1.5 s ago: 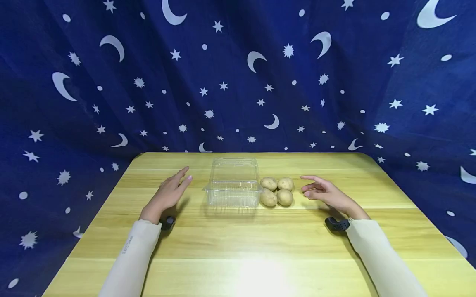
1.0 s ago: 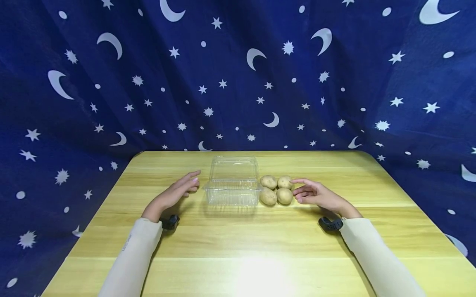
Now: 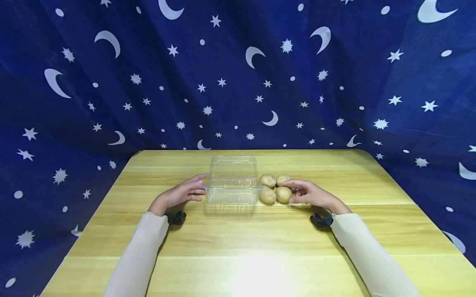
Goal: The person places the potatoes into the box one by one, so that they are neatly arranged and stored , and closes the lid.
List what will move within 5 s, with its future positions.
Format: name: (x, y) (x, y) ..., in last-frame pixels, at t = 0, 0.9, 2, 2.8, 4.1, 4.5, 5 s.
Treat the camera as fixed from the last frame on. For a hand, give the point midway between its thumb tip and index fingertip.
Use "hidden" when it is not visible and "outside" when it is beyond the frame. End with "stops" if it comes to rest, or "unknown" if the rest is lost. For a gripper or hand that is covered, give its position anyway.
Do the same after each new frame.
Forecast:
round yellow potato: (283, 195) (284, 195) (289, 192) (288, 187) (273, 184) (267, 184) (258, 184)
left hand: (209, 179) (213, 182) stops
right hand: (291, 195) (290, 196) (296, 194) (294, 189) (280, 185) (273, 185) (264, 185)

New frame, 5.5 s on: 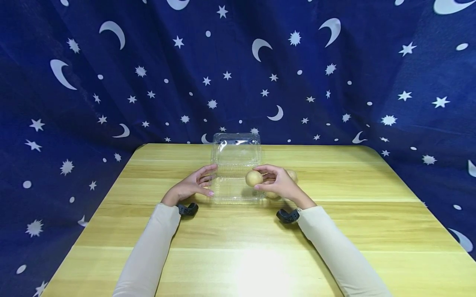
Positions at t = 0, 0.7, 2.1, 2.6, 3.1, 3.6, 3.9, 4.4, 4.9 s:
round yellow potato: (254, 178) (242, 179) (224, 189) stops
right hand: (260, 180) (247, 180) (230, 189) (228, 191) (228, 192) (230, 187) (232, 184) (242, 181) (253, 179)

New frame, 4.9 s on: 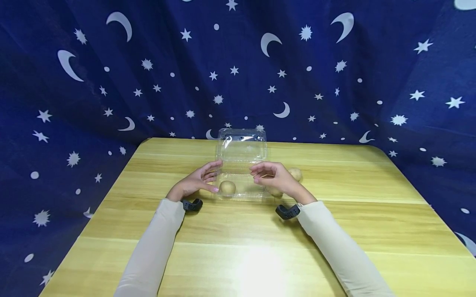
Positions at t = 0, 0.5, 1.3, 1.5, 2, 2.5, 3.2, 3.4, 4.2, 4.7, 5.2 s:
right hand: (258, 176) (267, 178) (285, 174) (290, 171) (298, 168) (303, 167) (301, 173) stops

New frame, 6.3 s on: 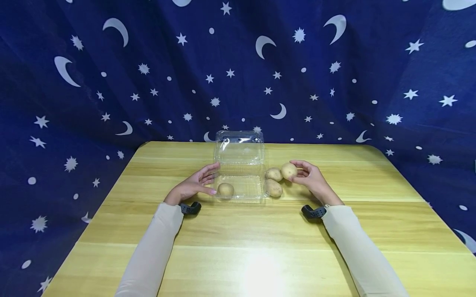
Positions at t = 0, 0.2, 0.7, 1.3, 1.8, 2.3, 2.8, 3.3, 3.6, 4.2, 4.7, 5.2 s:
round yellow potato: (289, 171) (288, 170) (284, 170) (275, 172) (268, 172) (262, 171) (256, 171) (251, 172) (248, 172) (242, 172) (237, 171) (233, 172)
right hand: (296, 171) (296, 171) (291, 170) (282, 172) (276, 173) (269, 171) (263, 170) (257, 171) (253, 171) (247, 171) (243, 170) (239, 172)

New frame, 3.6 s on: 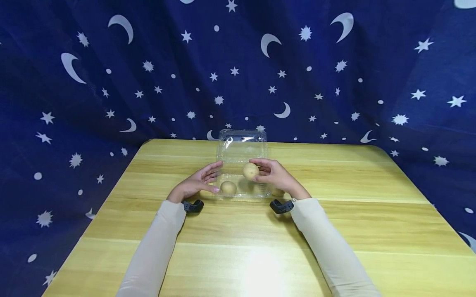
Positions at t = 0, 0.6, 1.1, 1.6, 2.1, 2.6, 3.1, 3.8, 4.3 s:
round yellow potato: (251, 171) (246, 171) (240, 170) (236, 170) (232, 173) (229, 174) stops
right hand: (256, 170) (251, 170) (246, 169) (242, 171) (239, 173) (236, 173) (236, 176) (238, 174) (240, 173)

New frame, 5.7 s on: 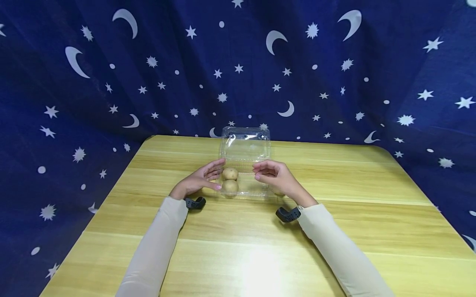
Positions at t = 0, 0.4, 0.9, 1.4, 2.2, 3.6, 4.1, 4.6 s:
oval yellow potato: (278, 191) (278, 191) (278, 191) (278, 191) (278, 186) (283, 186) (287, 185) (286, 183)
right hand: (260, 173) (270, 174) (283, 174) (291, 175) (288, 186) (289, 186) (293, 184) (293, 183)

